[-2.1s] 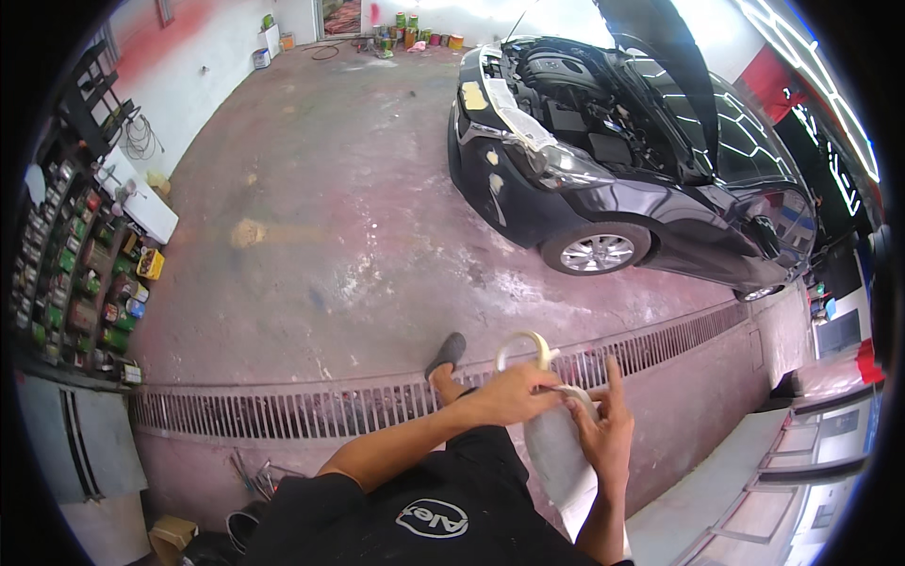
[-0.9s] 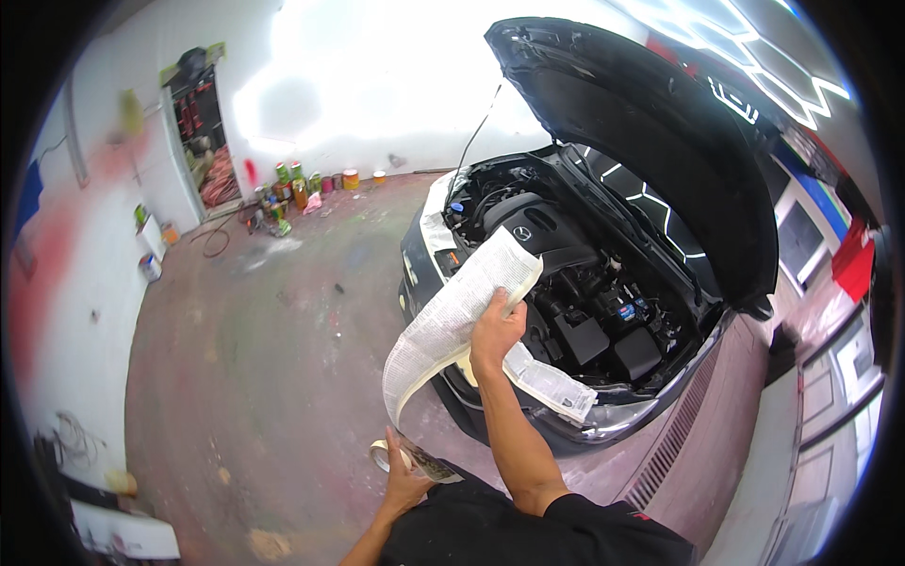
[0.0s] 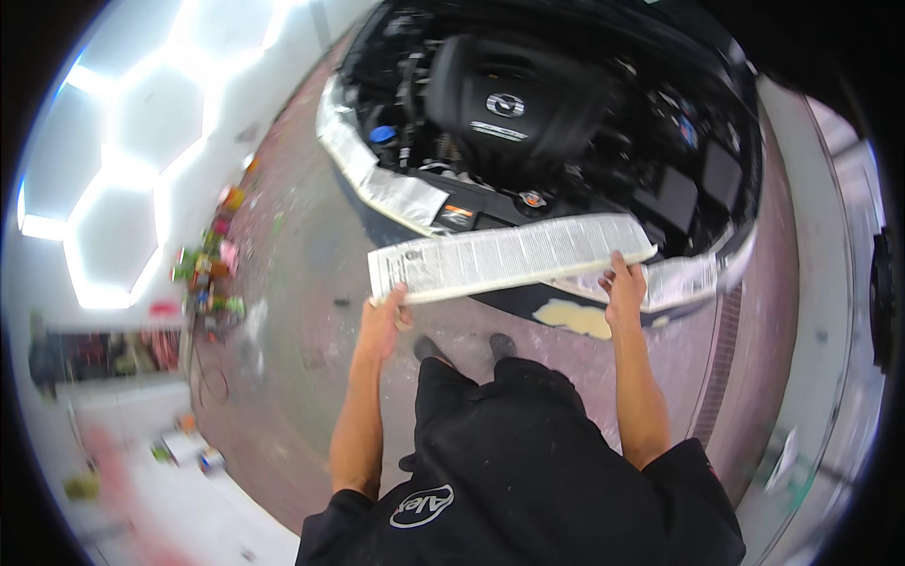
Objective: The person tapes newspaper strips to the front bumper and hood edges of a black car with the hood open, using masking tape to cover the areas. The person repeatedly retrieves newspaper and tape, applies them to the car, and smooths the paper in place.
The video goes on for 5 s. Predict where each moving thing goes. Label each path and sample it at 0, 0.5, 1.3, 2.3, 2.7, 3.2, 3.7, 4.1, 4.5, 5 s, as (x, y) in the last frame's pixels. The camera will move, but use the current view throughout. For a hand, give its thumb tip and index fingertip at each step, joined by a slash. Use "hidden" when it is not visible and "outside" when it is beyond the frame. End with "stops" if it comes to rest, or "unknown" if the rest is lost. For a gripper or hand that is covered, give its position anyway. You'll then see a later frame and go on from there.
masking tape roll: hidden hidden (380, 205) (375, 205) (381, 201) (386, 192) (391, 191) (393, 192) (397, 191) (352, 177)
long tape-edged newspaper strip: (512, 256) (505, 230) (496, 249) (493, 244) (497, 242) (501, 240) (508, 246) (512, 251) (515, 262) (515, 260)
left hand: (403, 284)/(406, 286) (399, 208)/(396, 210) (396, 231)/(398, 227) (393, 229)/(392, 227) (397, 226)/(396, 222) (404, 219)/(401, 215) (408, 219)/(404, 213) (407, 220)/(400, 214) (408, 220)/(406, 210) (372, 198)/(375, 170)
right hand: (617, 253)/(615, 252) (595, 278)/(592, 283) (588, 295)/(592, 295) (591, 292)/(597, 298) (557, 285)/(570, 291) (523, 275)/(534, 275) (452, 259)/(472, 254) (413, 247)/(432, 237) (397, 239)/(415, 226) (385, 231)/(401, 215)

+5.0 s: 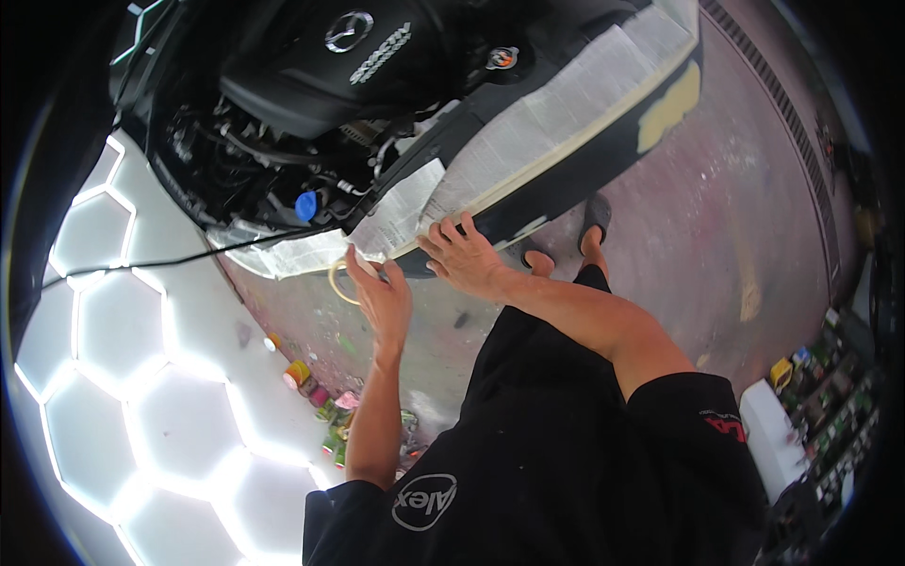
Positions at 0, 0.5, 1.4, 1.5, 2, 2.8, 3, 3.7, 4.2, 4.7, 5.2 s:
masking tape roll: (345, 280) (453, 269) (457, 262) (455, 276) (456, 259) (626, 119) (631, 118) (631, 117) (606, 123) (628, 163) (700, 116)
left hand: (385, 264)/(350, 245) (462, 279)/(432, 249) (436, 227)/(447, 229) (438, 233)/(448, 230) (456, 258)/(446, 236) (665, 121)/(651, 90) (667, 116)/(650, 84) (669, 112)/(647, 82) (654, 115)/(632, 98) (674, 170)/(664, 165) (729, 130)/(722, 119)
right hand: (433, 265)/(423, 236) (458, 260)/(456, 256) (429, 227)/(421, 197) (430, 229)/(419, 198) (443, 236)/(452, 223) (656, 64)/(647, 55) (648, 73)/(637, 63) (627, 62)/(611, 24) (699, 90)/(698, 75) (759, 165)/(751, 163) (789, 155)/(779, 149)

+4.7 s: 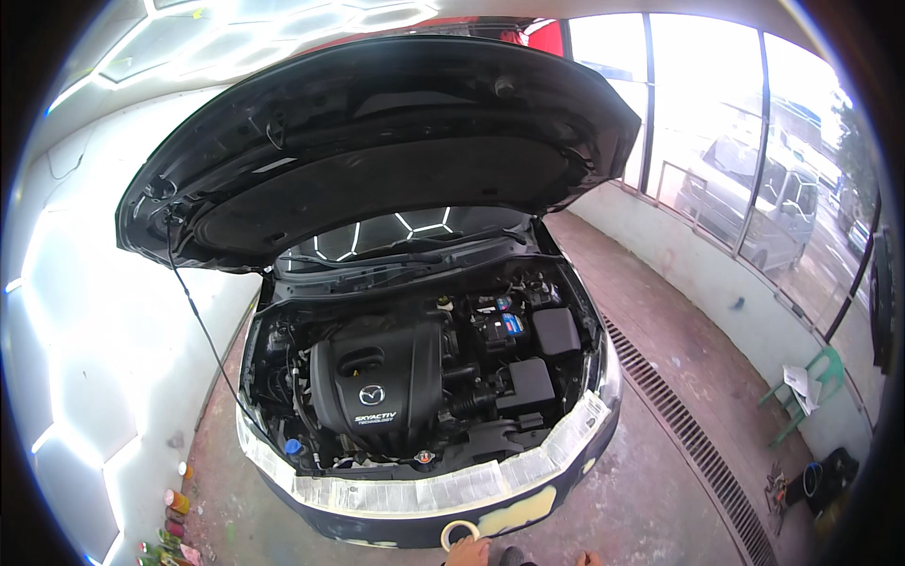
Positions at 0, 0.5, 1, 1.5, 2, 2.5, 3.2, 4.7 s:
masking tape roll: (460, 536) (522, 520) (685, 488) (779, 367) (800, 334) (806, 312) (796, 306) (838, 282)
newspaper sheet torn to a strip: (799, 385) (799, 385) (799, 385) (799, 385) (799, 385) (799, 385) (800, 382) (826, 298)
left hand: (490, 549)/(489, 545) (545, 529)/(548, 523) (693, 504)/(689, 507) (764, 354)/(777, 370) (796, 325)/(798, 331) (807, 318)/(809, 321) (798, 313)/(796, 316) (841, 294)/(841, 293)
right hand: (581, 553)/(583, 553) (630, 541)/(629, 539) (728, 517)/(725, 516) (747, 487)/(743, 491) (775, 443)/(771, 448) (807, 396)/(804, 399) (803, 392)/(801, 395) (845, 295)/(845, 293)

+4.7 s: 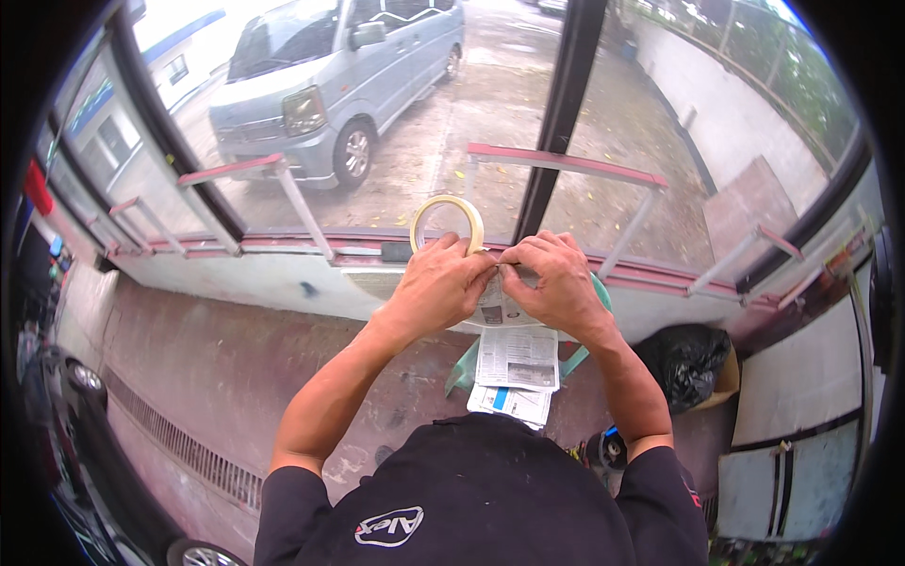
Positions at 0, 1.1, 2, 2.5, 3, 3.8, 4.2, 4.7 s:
masking tape roll: (447, 226) (364, 267) hidden hidden hidden (285, 352) (238, 454) (278, 553)
newspaper sheet torn to a strip: (424, 290) (434, 326) (420, 304) (411, 328) (382, 325) (344, 370) (335, 414) (313, 469)
torn newspaper piece: hidden hidden hidden hidden (487, 332) (513, 360) stops
left hand: (485, 277)/(487, 264) (403, 286)/(393, 297) (328, 286)/(339, 280) (344, 288)/(351, 285) (334, 296)/(341, 302) (302, 352)/(308, 350) (312, 437)/(284, 417) (307, 537)/(305, 541)
right hand: (509, 271)/(508, 261) (493, 236)/(479, 243) (512, 244)/(507, 255) (508, 266)/(504, 278) (519, 296)/(513, 306) (417, 307)/(417, 281) (322, 389)/(314, 387) (295, 527)/(296, 521)

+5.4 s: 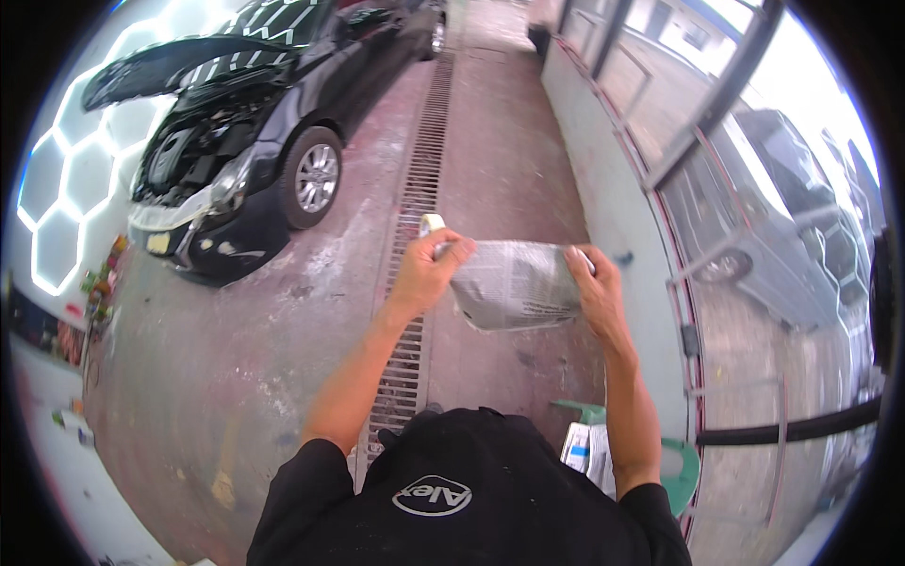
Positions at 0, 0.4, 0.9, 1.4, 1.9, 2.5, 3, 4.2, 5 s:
masking tape roll: (431, 226) (443, 224) (468, 254) hidden hidden hidden (709, 370) (807, 260) hidden
newspaper sheet torn to a strip: (515, 283) (511, 283) (519, 302) (528, 295) (574, 376) (622, 356) (686, 401) (864, 313) (868, 315)
narrow torn newspaper piece: hidden hidden hidden hidden (609, 370) (603, 462) (636, 450) stops
left hand: (470, 246)/(468, 254) (479, 232)/(475, 241) (490, 265)/(499, 269) (504, 263)/(507, 280) (579, 340)/(575, 346) (624, 349)/(618, 352) (709, 387)/(698, 395) (822, 287)/(823, 259) unknown
right hand: (567, 254)/(564, 261) (581, 254)/(571, 265) (585, 284)/(570, 288) (585, 314)/(570, 316) (622, 380)/(610, 381) (616, 465)/(610, 471) (694, 389)/(703, 382) unknown

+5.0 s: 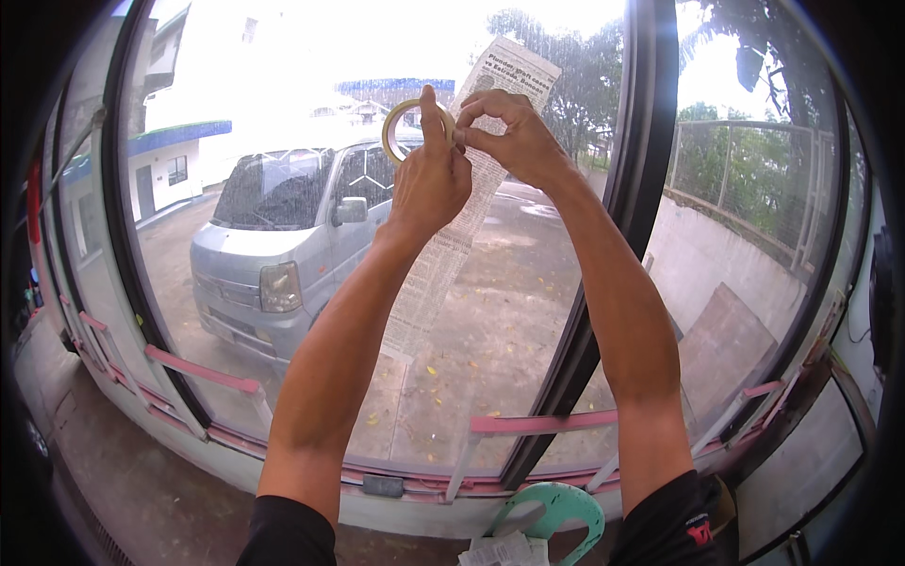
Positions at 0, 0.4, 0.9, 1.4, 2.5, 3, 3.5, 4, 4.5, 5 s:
masking tape roll: (416, 133) (389, 209) (385, 220) (336, 339) (338, 371) (248, 455) hidden hidden hidden hidden
newspaper sheet torn to a strip: (460, 226) (467, 185) (476, 169) (421, 257) (454, 185) (401, 232) hidden hidden hidden hidden
left hand: (454, 154)/(416, 89) (429, 221)/(432, 156) (425, 219)/(426, 158) (359, 348)/(361, 307) (359, 372)/(357, 327) (283, 447)/(270, 429) unknown
right hand: (455, 136)/(460, 126) (487, 56)/(492, 57) (497, 41)/(513, 31) (423, 159)/(453, 108) (354, 325)/(350, 277) (284, 374)/(287, 360) unknown

